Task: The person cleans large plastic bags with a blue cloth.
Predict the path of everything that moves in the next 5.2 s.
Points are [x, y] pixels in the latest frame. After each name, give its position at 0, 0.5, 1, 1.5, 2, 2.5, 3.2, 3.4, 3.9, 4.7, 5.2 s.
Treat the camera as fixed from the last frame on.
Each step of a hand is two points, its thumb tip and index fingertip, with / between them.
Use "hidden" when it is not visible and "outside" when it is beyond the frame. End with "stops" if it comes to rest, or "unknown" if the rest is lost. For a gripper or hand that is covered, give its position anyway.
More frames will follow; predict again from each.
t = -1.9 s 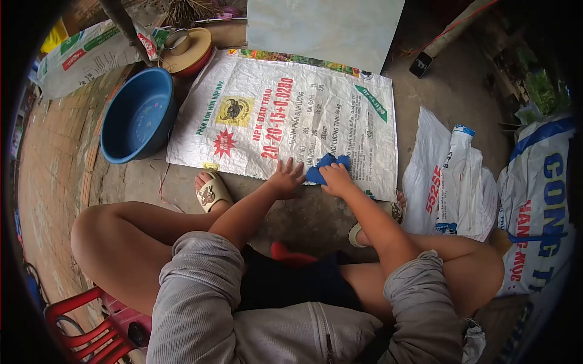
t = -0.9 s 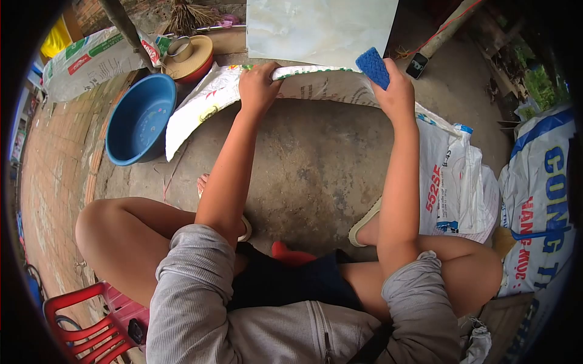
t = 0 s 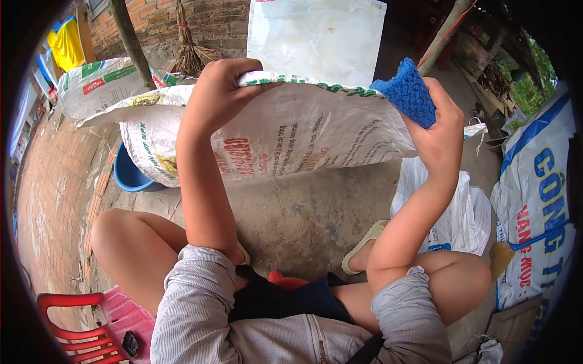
white printed NPK fertilizer sack: [287, 129] [286, 149] [291, 157] [276, 181] [271, 186] [273, 189] [272, 189] [272, 187] [275, 184] [278, 172] [270, 177]
blue cloth: [407, 93] [380, 94] [285, 181] [284, 191] [294, 191] [305, 187] [308, 169] [305, 162] [302, 152] [298, 144] [285, 200]
left hand: [260, 85]/[253, 74] [257, 80]/[249, 70] [283, 107]/[280, 99] [289, 138]/[297, 126] [295, 193]/[293, 182] [300, 193]/[299, 176] [305, 176]/[305, 162] [305, 168]/[304, 155] [301, 160]/[302, 146] [296, 129]/[295, 126] [311, 224]/[323, 193]
right hand: [404, 108]/[413, 85] [381, 109]/[396, 82] [297, 179]/[290, 174] [296, 190]/[282, 175] [304, 192]/[306, 185] [310, 189]/[314, 182] [308, 175]/[313, 165] [306, 172]/[312, 159] [303, 160]/[308, 145] [334, 131]/[326, 131] [375, 201]/[377, 197]

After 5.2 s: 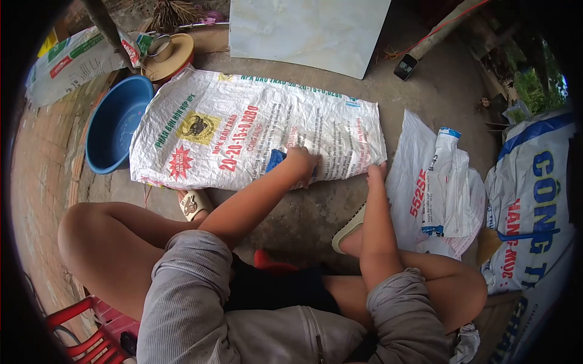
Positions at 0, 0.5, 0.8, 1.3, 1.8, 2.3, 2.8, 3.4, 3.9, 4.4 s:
white printed NPK fertilizer sack: [260, 133] [257, 133] [256, 131] [261, 133] [269, 141] [265, 150] [264, 150] [263, 145] stops
blue cloth: [276, 161] [272, 153] [294, 161] [277, 147] [272, 146] [254, 170] [251, 169] [260, 148] [274, 164] [259, 146]
left hand: [303, 189]/[318, 154] [312, 176]/[310, 156] [322, 161]/[313, 148] [311, 141]/[296, 138] [293, 138]/[280, 130] [258, 154]/[248, 143] [255, 155]/[242, 142] [255, 127]/[252, 121] [289, 161]/[281, 147] [267, 153]/[276, 135]
right hand: [372, 165]/[375, 159] [370, 117]/[370, 123] [380, 96]/[373, 104] [367, 122]/[370, 111] [384, 142]/[392, 135] [353, 210]/[358, 201] [302, 173]/[316, 157] [298, 158]/[308, 148] [303, 167]/[314, 152] [306, 145]/[318, 134]

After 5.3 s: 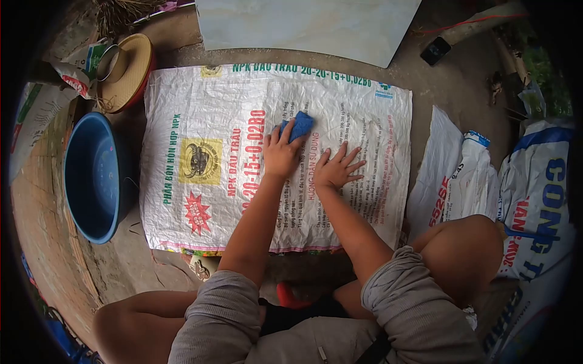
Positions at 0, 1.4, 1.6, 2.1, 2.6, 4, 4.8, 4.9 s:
blue cloth: [296, 126] [193, 135] [316, 151] [170, 144] [309, 141] [194, 118] [253, 107] [208, 112]
left hand: [299, 145]/[306, 134] [203, 139]/[179, 130] [324, 158]/[332, 138] [175, 155]/[163, 138] [314, 157]/[323, 141] [196, 130]/[187, 112] [252, 122]/[256, 100] [215, 125]/[210, 104]

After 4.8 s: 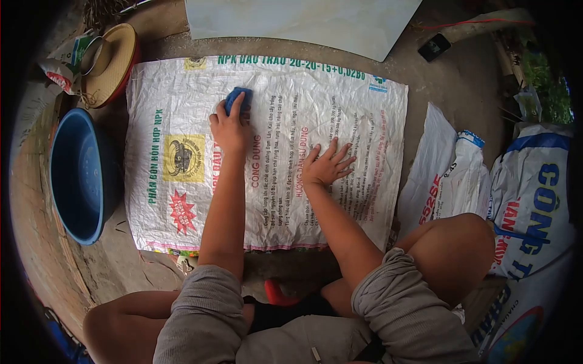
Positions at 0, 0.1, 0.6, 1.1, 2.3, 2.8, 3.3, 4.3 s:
blue cloth: [239, 101] [192, 107] [282, 117] [239, 113] [184, 159] [320, 129] [281, 209] [283, 173]
left hand: [238, 117]/[242, 93] [199, 120]/[194, 98] [285, 130]/[289, 110] [241, 130]/[244, 107] [186, 161]/[169, 158] [305, 164]/[303, 124] [262, 193]/[246, 169] [272, 201]/[246, 170]

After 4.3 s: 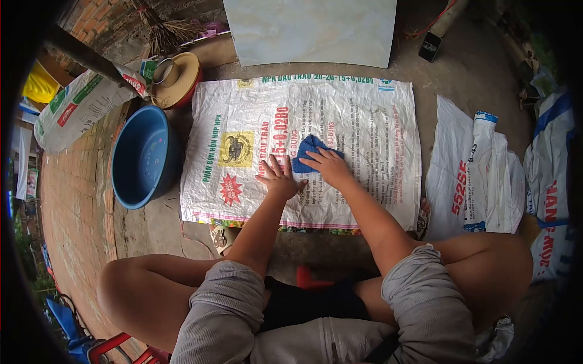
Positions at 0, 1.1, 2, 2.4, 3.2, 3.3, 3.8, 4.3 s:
blue cloth: [313, 155] [374, 137] [359, 132] [330, 134] [385, 137] [372, 134] [285, 118] [304, 123]
right hand: [322, 166]/[301, 158] [375, 152]/[372, 134] [366, 150]/[359, 133] [332, 152]/[329, 137] [381, 149]/[387, 140] [366, 143]/[372, 135] [335, 152]/[342, 137] [332, 155]/[341, 138]

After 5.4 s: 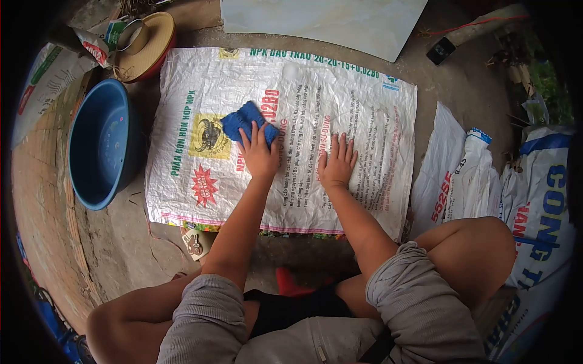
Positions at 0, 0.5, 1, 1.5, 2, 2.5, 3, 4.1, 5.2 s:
blue cloth: [248, 125] [288, 114] [311, 98] [312, 105] [214, 130] [315, 144] [198, 106] [244, 122] [348, 114]
left hand: [276, 138]/[265, 123] [298, 139]/[299, 119] [330, 122]/[327, 102] [314, 128]/[318, 109] [229, 147]/[221, 130] [318, 171]/[328, 150] [210, 117]/[200, 104] [249, 115]/[242, 103] [300, 113]/[283, 97]
right hand: [325, 154]/[336, 135] [325, 153]/[337, 136] [324, 154]/[337, 136] [324, 154]/[338, 135] [325, 153]/[337, 136] [326, 153]/[337, 136] [325, 153]/[337, 137] [324, 153]/[337, 137] [329, 116]/[343, 108]

